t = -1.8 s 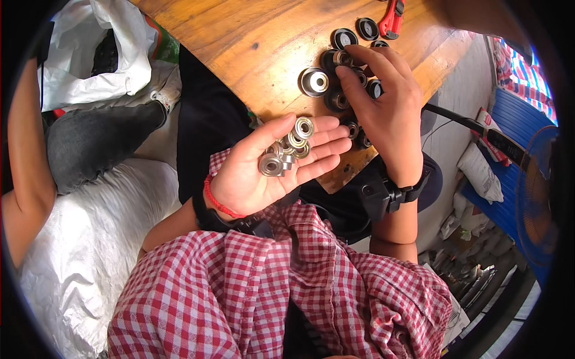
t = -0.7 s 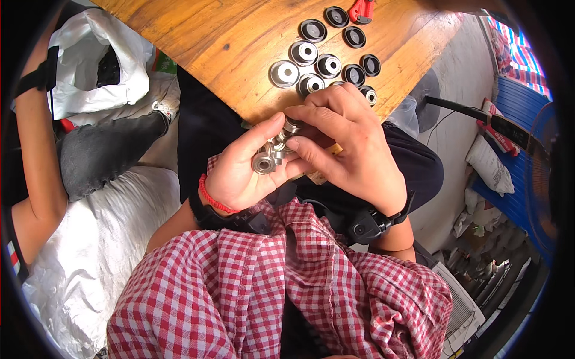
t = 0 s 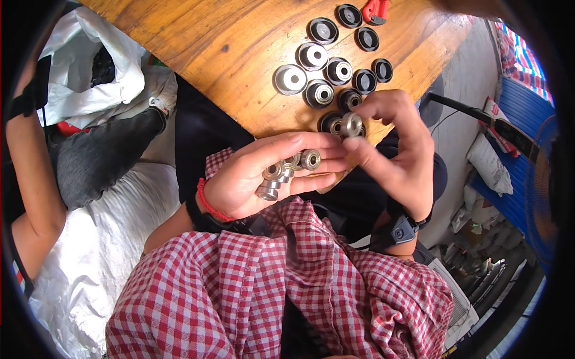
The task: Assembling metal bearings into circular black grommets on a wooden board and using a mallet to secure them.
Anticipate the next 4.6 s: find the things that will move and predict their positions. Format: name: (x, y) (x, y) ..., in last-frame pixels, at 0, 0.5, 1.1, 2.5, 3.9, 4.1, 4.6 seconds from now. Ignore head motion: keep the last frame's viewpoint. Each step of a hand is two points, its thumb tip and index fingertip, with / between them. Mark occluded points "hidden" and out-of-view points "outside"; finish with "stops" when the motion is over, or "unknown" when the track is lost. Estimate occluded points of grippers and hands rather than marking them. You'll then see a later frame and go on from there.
handful of metal bearings: (284, 172) (283, 167) (281, 161) (283, 166) (281, 163) (277, 161) (274, 163)
silver metal bearing: (351, 125) (372, 83) hidden (362, 81) stops
right hand: (355, 140)/(361, 113) (372, 97)/(383, 80) (355, 81)/(359, 74) (388, 79)/(390, 65) (372, 49)/(376, 35) (364, 52)/(370, 36) (302, 156)/(287, 132)

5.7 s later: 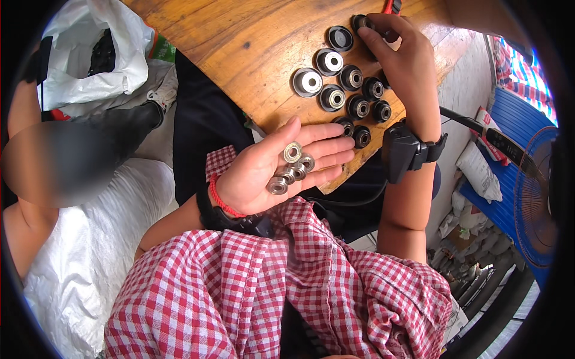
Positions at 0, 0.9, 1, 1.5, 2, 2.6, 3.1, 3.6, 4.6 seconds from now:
handful of metal bearings: (291, 169) (280, 174) (283, 171) (285, 175) (289, 176) (285, 165) (282, 154) (273, 157) (253, 161)
silver metal bearing: hidden hidden (296, 136) (306, 129) (318, 136) (351, 40) (324, 25) stops
left hand: (291, 112)/(341, 131) (260, 103)/(324, 120) (266, 105)/(329, 127) (276, 110)/(331, 134) (278, 105)/(338, 133) unknown
right hand: (364, 31)/(371, 21) (292, 151)/(291, 137) (306, 138)/(306, 125) (324, 149)/(321, 129) (330, 145)/(327, 122) (355, 50)/(359, 35) (330, 41)/(336, 21) (250, 108)/(204, 117) (241, 131)/(219, 154)

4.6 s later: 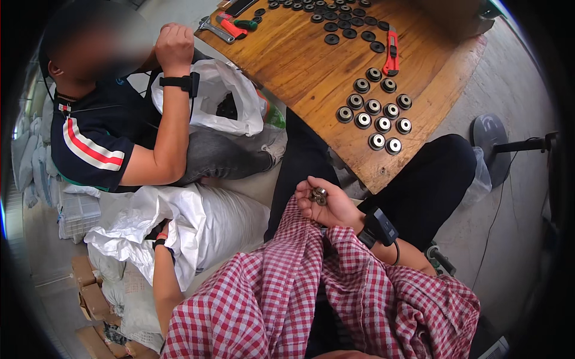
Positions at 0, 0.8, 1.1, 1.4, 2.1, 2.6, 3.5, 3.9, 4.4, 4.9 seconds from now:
handful of metal bearings: (318, 195) (356, 152) (367, 113) (382, 75) hidden hidden (427, 122) (392, 146) (376, 143) hidden
black grommet with bearing: (345, 114) (345, 114) (351, 96) (357, 78) (311, 78) stops
black grommet with bearing: (376, 141) (376, 141) (376, 141) (376, 141) (378, 116) (359, 95) stops
black grommet with bearing: (393, 145) (393, 145) (393, 145) (393, 145) (416, 141) (434, 137) (405, 109) (388, 95) stops
round black grommet: hidden (245, 165) (316, 126) (351, 121) (304, 107) stops
round black grommet: hidden hidden hidden hidden hidden hidden hidden (244, 167) (335, 143) (334, 138)
left hand: (171, 210)/(170, 210) (234, 170)/(237, 151) (315, 126)/(316, 114) (348, 124)/(344, 108) (287, 148)/(275, 121) (108, 233)/(104, 234) (128, 238)/(124, 239) (248, 167)/(244, 157) (343, 160)/(332, 105) (326, 139)/(303, 105)
right hand: (313, 178)/(300, 189) (347, 132)/(331, 137) (355, 97)/(343, 100) (371, 62)/(356, 67) (361, 144)/(358, 151) (373, 136)/(370, 145) (409, 118)/(406, 116) (377, 150)/(375, 146) (361, 148)/(355, 133) (355, 139)/(350, 116)

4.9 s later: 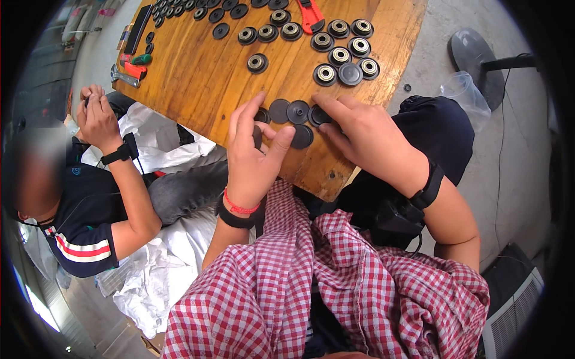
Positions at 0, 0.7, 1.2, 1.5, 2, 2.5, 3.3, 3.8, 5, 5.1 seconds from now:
round black grommet: (261, 116) (261, 116) (261, 116) (250, 111) (218, 92) (191, 44) stops
round black grommet: (297, 111) (297, 111) (297, 111) (297, 111) (297, 111) (281, 115) (257, 122) (189, 99) stops
round black grommet: (318, 115) (325, 110) (329, 116) (337, 116) (325, 118) stops
round black grommet: hidden (267, 133) (267, 137) (276, 133) (232, 106) (195, 81) stops
round black grommet: (256, 136) (245, 141) (237, 145) (237, 145) (237, 145) (237, 145) (237, 145) (247, 142) (256, 118) (256, 116)
left hand: (294, 133)/(262, 96) (267, 142)/(272, 122) (239, 143)/(223, 117) (271, 136)/(264, 122) (233, 116)/(230, 96) (279, 116)/(279, 94) (260, 136)/(255, 115) (251, 153)/(242, 138) (264, 135)/(263, 121) (279, 140)/(273, 122)
right hand: (330, 128)/(321, 101) (326, 139)/(324, 116) (332, 133)/(332, 114) (342, 129)/(342, 111) (334, 126)/(333, 110) (330, 122)/(330, 103) (342, 121)/(342, 102) (349, 122)/(349, 103) (346, 122)/(345, 104) (345, 122)/(343, 103)

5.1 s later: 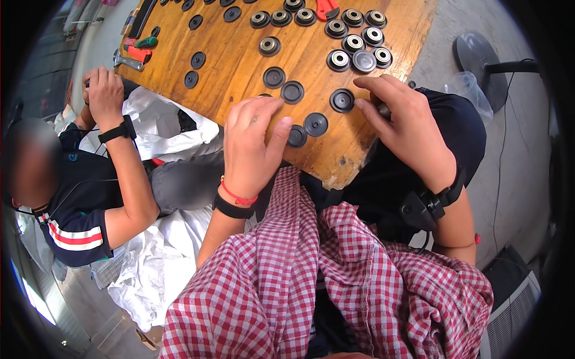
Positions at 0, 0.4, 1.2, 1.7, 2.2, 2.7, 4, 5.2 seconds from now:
handful of metal bearings: (384, 109) (383, 107) (379, 105) (411, 117) (404, 110) (394, 111) (428, 125) (322, 160)
round black grommet: (315, 125) (290, 113) (216, 56) stops
round black grommet: (264, 97) (243, 96) (177, 70) stops
round black grommet: (296, 136) (289, 136) (314, 139) stops
round black grommet: hidden hidden hidden hidden hidden hidden (98, 225) (315, 106)
left hand: (289, 123)/(283, 104) (306, 144)/(292, 113) (176, 107)/(145, 76) (86, 253)/(82, 257) (87, 189)/(79, 188) (138, 71)/(132, 67) (92, 206)/(92, 202) (271, 138)/(311, 133)
right hand: (363, 105)/(361, 84) (363, 102)/(359, 80) (359, 99)/(358, 82) (390, 107)/(392, 88) (383, 102)/(384, 85) (372, 104)/(372, 86) (411, 115)/(414, 102) (284, 172)/(276, 140)

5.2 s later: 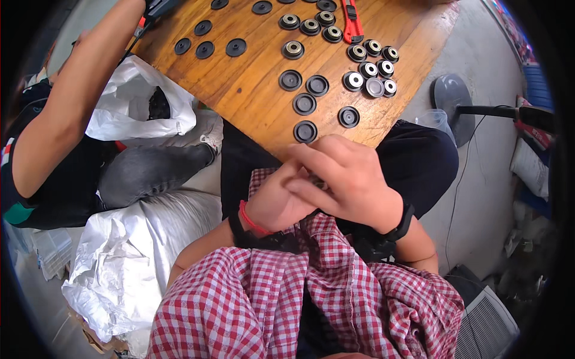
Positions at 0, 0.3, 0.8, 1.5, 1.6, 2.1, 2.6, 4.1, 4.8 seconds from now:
handful of metal bearings: (334, 170) (302, 177) (314, 197) (319, 192) (320, 193) (322, 186) hidden (273, 191) (280, 189)
silver metal bearing: hidden hidden (318, 183) (375, 139) (369, 137) (365, 139) (349, 143) hidden hidden
silver metal bearing: hidden hidden hidden hidden hidden (325, 184) (312, 187) (320, 156) (320, 156)
silver metal bearing: hidden hidden hidden hidden hidden hidden hidden (331, 127) (335, 110)
left hand: (294, 143)/(331, 145) (289, 155)/(322, 151) (304, 182)/(322, 167) (316, 187)/(335, 167) (317, 187)/(335, 166) (318, 185)/(330, 190) (311, 189)/(311, 198) (250, 163)/(291, 146) (257, 158)/(298, 144)
right hand: (309, 177)/(308, 146) (314, 188)/(315, 166) (325, 196)/(323, 174) (374, 148)/(382, 136) (369, 147)/(377, 134) (365, 148)/(371, 135) (318, 199)/(312, 179) (329, 139)/(336, 122) (335, 119)/(342, 106)

